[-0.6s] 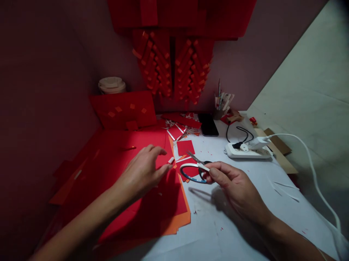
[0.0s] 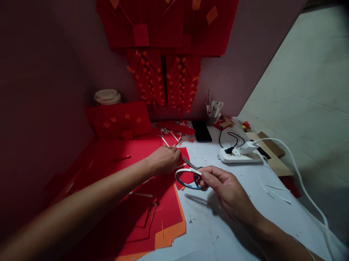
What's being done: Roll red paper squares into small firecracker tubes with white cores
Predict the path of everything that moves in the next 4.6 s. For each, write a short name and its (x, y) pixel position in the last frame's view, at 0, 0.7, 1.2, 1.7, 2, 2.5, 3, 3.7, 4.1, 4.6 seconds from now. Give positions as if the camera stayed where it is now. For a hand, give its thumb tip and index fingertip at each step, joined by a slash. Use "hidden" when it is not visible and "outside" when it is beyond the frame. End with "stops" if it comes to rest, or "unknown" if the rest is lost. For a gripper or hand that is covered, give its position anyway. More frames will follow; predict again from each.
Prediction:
white tape roll: (190, 178) (192, 174) (185, 176) (179, 190) (180, 195) (183, 199) (185, 191) (185, 188) (183, 190) (180, 196)
red paper square with orange edges: (182, 154) (162, 166) (174, 204) (182, 222) (176, 228) (173, 235) (165, 206) (174, 219) (173, 228) (167, 228)
left hand: (181, 163)/(181, 157) (162, 168)/(156, 171) (174, 193)/(169, 198) (177, 201)/(177, 196) (179, 205)/(184, 196) (182, 212)/(185, 200) (174, 204)/(175, 199) (175, 199)/(179, 197) (180, 205)/(178, 208) (174, 197)/(170, 205)
right hand: (202, 172)/(195, 176) (204, 168)/(198, 171) (190, 180)/(188, 183) (180, 203)/(175, 187) (179, 207)/(174, 192) (178, 217)/(180, 209) (184, 202)/(186, 199) (184, 204)/(180, 196) (184, 213)/(177, 205) (183, 207)/(178, 198)

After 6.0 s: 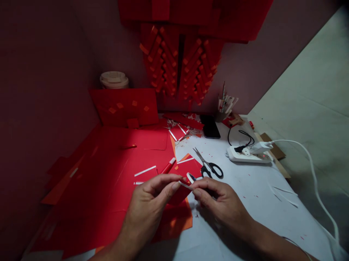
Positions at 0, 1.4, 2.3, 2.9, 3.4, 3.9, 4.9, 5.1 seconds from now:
red paper square with orange edges: (177, 194) (176, 193) (177, 195) (173, 186) (175, 188) stops
left hand: (180, 181)/(182, 179) (176, 181)/(179, 182) (172, 192)/(180, 184) (166, 177)/(167, 175) (172, 181)/(176, 179) (175, 183)/(181, 180) (171, 181)/(177, 181) (171, 182)/(176, 182)
right hand: (193, 190)/(186, 191) (192, 192)/(184, 188) (192, 194)/(189, 183) (191, 191)/(187, 186) (192, 191)/(190, 192) (191, 190)/(189, 193) (189, 195)/(191, 187) (189, 195)/(190, 186)

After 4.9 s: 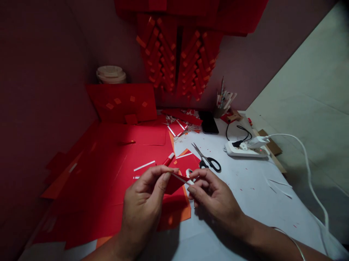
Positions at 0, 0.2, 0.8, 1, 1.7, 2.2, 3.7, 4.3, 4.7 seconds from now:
white tape roll: (191, 177) (191, 176) (190, 175) (190, 175) (193, 178) (196, 185) (173, 154) (181, 165) (182, 165)
black-handled scissors: (205, 159) (205, 159) (205, 159) (205, 159) (205, 159) (205, 159) (202, 176) (189, 191) (188, 191)
red paper square with orange edges: (174, 183) (174, 183) (175, 185) (175, 186) (178, 188) (177, 198) (151, 182) (159, 190) (159, 191)
left hand: (170, 174)/(175, 173) (169, 175)/(175, 174) (168, 176)/(172, 176) (169, 174)/(172, 175) (177, 174)/(175, 173) (189, 188)/(185, 195) (157, 160)/(150, 167) (167, 168)/(161, 175) (169, 167)/(164, 175)
right hand: (188, 188)/(189, 180) (187, 187)/(188, 179) (188, 188)/(186, 182) (189, 188)/(185, 184) (192, 185)/(191, 190) (191, 196)/(184, 187) (203, 181)/(193, 163) (189, 200)/(178, 183) (187, 198)/(177, 183)

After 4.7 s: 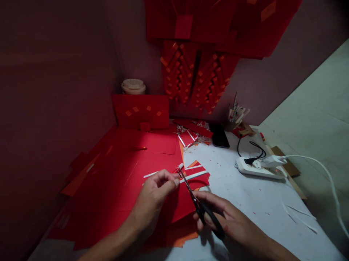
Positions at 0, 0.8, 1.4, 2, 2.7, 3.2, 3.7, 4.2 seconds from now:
white tape roll: (194, 177) (196, 179) (188, 169) (198, 187) (206, 187) (214, 179) (211, 184) (212, 182)
black-handled scissors: (200, 206) (201, 205) (206, 200) (215, 178) (223, 177) stops
red paper square with orange edges: (176, 202) (178, 204) (171, 197) (181, 210) (175, 195) (160, 200) (163, 199) (163, 199)
red paper square with two white tape strips: (187, 138) (187, 138) (187, 138) (187, 138) (187, 138) (187, 138) (188, 136) (181, 132)
left hand: (182, 178)/(176, 185) (182, 180)/(175, 187) (173, 173)/(166, 178) (185, 185)/(178, 191) (179, 178)/(171, 184) (168, 181)/(167, 188) (189, 144)/(187, 137) (185, 132)/(184, 127)
right hand: (198, 214)/(187, 195) (202, 213)/(187, 197) (207, 211)/(196, 192) (219, 186)/(214, 178) (217, 186)/(209, 186) (225, 181)/(218, 179) (221, 187)/(213, 185) (221, 186)/(214, 186)

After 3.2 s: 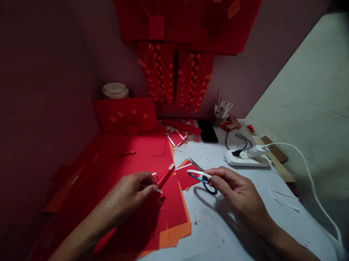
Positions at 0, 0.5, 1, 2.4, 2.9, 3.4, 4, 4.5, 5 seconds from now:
white tape roll: (200, 176) (197, 182) (198, 180) (211, 168) (213, 174) (210, 189) (205, 196) (201, 198) (188, 204)
red paper square with orange edges: (147, 205) (147, 194) stops
red paper square with orange edges: (187, 178) (187, 178) (187, 178) (190, 178) (195, 186) (193, 200) (185, 202) (165, 190) (175, 230)
red paper square with two white tape strips: (176, 138) (177, 137) (170, 133) (174, 137) stops
left hand: (157, 185)/(156, 191) (178, 144)/(175, 138) (174, 133)/(172, 128) (189, 172)/(183, 168) (183, 191)/(189, 208) (177, 205)/(188, 221) (188, 213)/(189, 192) (162, 183)/(162, 177) (189, 214)/(189, 220)
right hand: (210, 177)/(204, 176) (206, 184)/(199, 183) (207, 182)/(200, 183) (222, 168)/(214, 165) (225, 165)/(217, 163) (203, 187)/(198, 177) (194, 199)/(191, 187) (201, 185)/(196, 180) (188, 221)/(180, 214)

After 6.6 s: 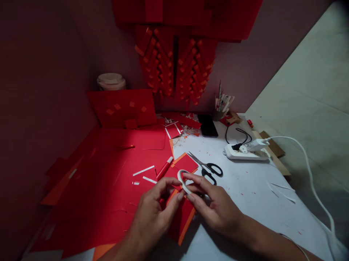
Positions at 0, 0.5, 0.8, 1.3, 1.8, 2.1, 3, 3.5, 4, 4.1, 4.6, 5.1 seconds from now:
red paper square with orange edges: (181, 217) (180, 216) (180, 214) (179, 213) (179, 211) (179, 212) (177, 212) (179, 212) (180, 212) (180, 212) (178, 211) (174, 204)
left hand: (184, 194)/(182, 188) (183, 193)/(183, 186) (183, 195)/(182, 187) (181, 193)/(182, 190) (180, 195)/(183, 197) (181, 194)/(182, 189) (179, 192)/(178, 194) (181, 195)/(183, 195) (181, 196)/(183, 196) (181, 195)/(182, 198) (182, 195)/(181, 199) (173, 188)/(172, 194)
right hand: (190, 198)/(182, 176) (188, 200)/(181, 177) (187, 200)/(180, 176) (187, 202)/(179, 179) (188, 201)/(181, 176) (187, 203)/(179, 177) (187, 202)/(179, 178) (187, 202)/(179, 179) (186, 202)/(179, 177) (186, 202)/(179, 178) (187, 202)/(178, 180) (188, 200)/(178, 182)

